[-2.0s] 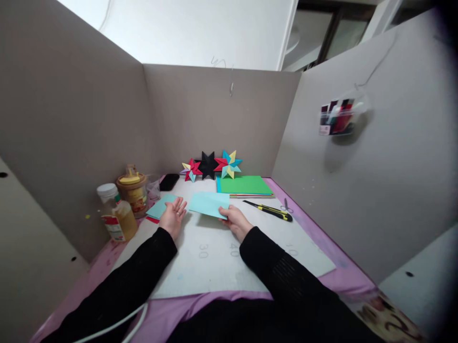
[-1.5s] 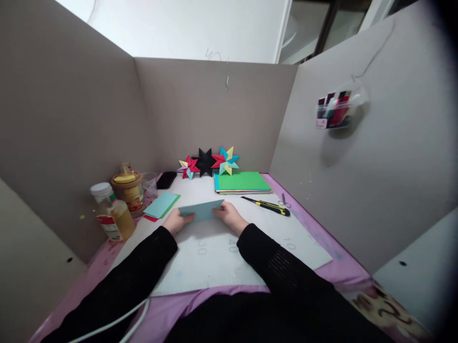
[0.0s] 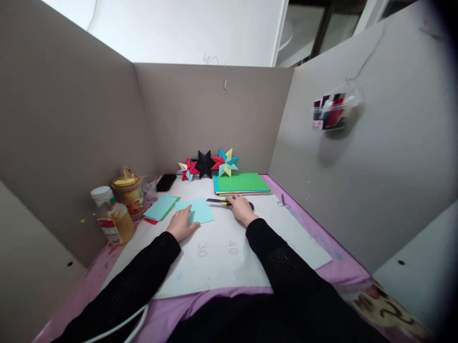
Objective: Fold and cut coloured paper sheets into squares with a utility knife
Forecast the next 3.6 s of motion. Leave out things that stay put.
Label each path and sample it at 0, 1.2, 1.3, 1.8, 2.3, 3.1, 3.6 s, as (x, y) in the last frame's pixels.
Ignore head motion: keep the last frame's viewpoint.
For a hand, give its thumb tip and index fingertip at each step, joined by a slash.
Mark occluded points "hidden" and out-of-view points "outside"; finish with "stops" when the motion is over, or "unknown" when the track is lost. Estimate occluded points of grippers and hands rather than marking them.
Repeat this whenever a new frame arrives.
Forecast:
black and yellow utility knife: (232, 204) (235, 217) (234, 217) (234, 219) (233, 222) (228, 227) (228, 228)
right hand: (231, 206)/(226, 199) (232, 218)/(227, 217) (231, 218)/(226, 217) (232, 221)/(226, 218) (232, 222)/(227, 221) (226, 227)/(224, 225) (231, 229)/(227, 227)

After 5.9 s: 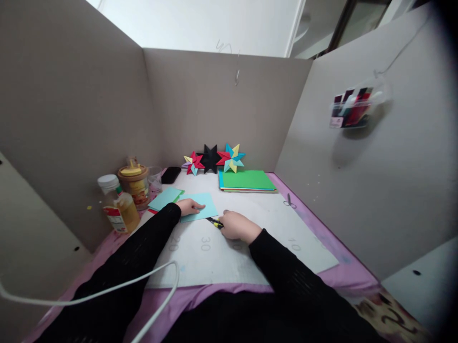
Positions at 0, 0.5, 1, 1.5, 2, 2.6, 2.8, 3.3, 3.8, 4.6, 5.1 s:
light blue-topped bundle of paper: (199, 206) (199, 206) (199, 206) (201, 206) (200, 205) (198, 206) (198, 207) (194, 208) (215, 201) (208, 202) (209, 200)
black and yellow utility knife: (223, 227) (211, 228) (193, 237) (263, 204) (267, 206) stops
light blue paper offcut strips: hidden hidden hidden hidden (197, 194) (176, 194) (172, 196) (164, 197) stops
left hand: (199, 212)/(204, 206) (198, 211)/(204, 207) (198, 212)/(205, 207) (198, 217)/(195, 205) (193, 203)/(191, 203) (170, 196)/(169, 187) (166, 198)/(164, 192) (177, 221)/(180, 213) (180, 207)/(178, 200) (203, 200)/(204, 195) (203, 208)/(202, 207)
right hand: (225, 228)/(223, 226) (213, 229)/(213, 228) (200, 239)/(195, 237) (262, 205)/(260, 203) (230, 204)/(229, 194) (217, 209)/(216, 201) (217, 207)/(218, 198) (205, 201)/(208, 205) (227, 205)/(226, 204) (220, 198)/(219, 193) (223, 197)/(222, 195)

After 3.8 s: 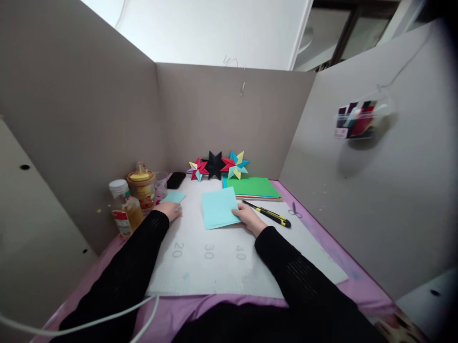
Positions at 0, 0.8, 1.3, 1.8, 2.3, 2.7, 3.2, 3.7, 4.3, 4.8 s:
light blue-topped bundle of paper: (220, 208) (213, 208) (214, 206) (223, 198) (220, 202) (223, 200) (211, 209) (212, 207) (212, 199) (206, 199)
left hand: (184, 212)/(183, 205) (209, 207)/(209, 201) (208, 214)/(207, 213) (213, 216)/(212, 212) (212, 212)/(210, 217) (199, 200)/(199, 197) (207, 206)/(208, 203) (195, 193)/(201, 188) (206, 208)/(202, 190) (213, 209)/(215, 203)
right hand: (231, 211)/(230, 211) (225, 204)/(224, 200) (228, 204)/(227, 202) (234, 201)/(234, 200) (231, 204)/(231, 202) (235, 200)/(235, 199) (224, 207)/(220, 204) (226, 206)/(222, 204) (226, 209)/(223, 198) (216, 217)/(214, 200)

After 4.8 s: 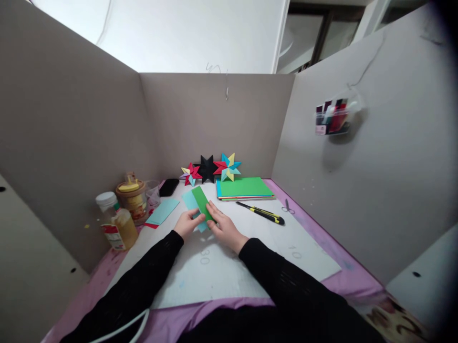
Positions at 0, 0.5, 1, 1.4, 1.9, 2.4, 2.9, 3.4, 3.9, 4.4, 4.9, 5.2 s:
light blue-topped bundle of paper: (198, 206) (199, 208) (201, 210) (201, 210) (204, 211) (205, 210) (205, 209) (203, 192) (201, 198) stops
left hand: (206, 215)/(208, 208) (208, 217)/(207, 207) (207, 218)/(204, 208) (207, 219)/(204, 209) (207, 219)/(204, 209) (208, 219)/(205, 208) (204, 215)/(203, 207) (181, 206)/(177, 199) (196, 223)/(198, 217) (197, 222)/(199, 218) (221, 206)/(225, 206) (223, 197)/(221, 193)
right hand: (209, 223)/(206, 205) (208, 226)/(208, 204) (217, 215)/(212, 203) (216, 215)/(212, 203) (219, 213)/(218, 198) (217, 216)/(223, 196) (214, 217)/(215, 201) (217, 204)/(216, 203) (228, 195)/(227, 194) (238, 202)/(235, 202) (249, 197)/(249, 198) (252, 193)/(254, 196)

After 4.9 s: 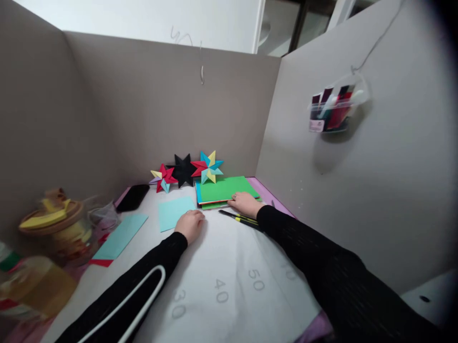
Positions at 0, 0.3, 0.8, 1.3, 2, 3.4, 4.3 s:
red paper sheet: hidden hidden hidden (208, 192) (208, 192) (215, 199) (186, 258)
left hand: (201, 221)/(206, 220) (202, 207)/(200, 201) (200, 202)/(197, 193) (199, 201)/(198, 188) (200, 206)/(198, 194) (213, 197)/(210, 193) (165, 252)/(144, 230)
right hand: (233, 205)/(233, 205) (236, 199)/(238, 202) (230, 200)/(233, 204) (212, 201)/(212, 199) (223, 195)/(215, 194) unknown

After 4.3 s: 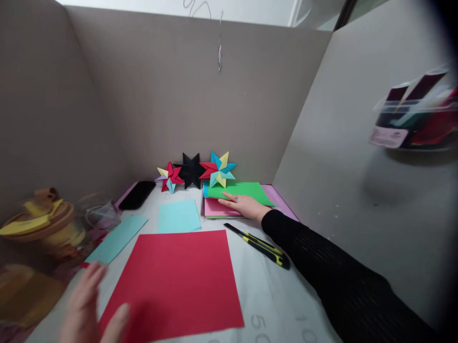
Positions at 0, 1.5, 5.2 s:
red paper sheet: hidden (216, 199) (178, 285)
left hand: (145, 290)/(126, 255) (222, 196)/(221, 200) (131, 292)/(120, 264)

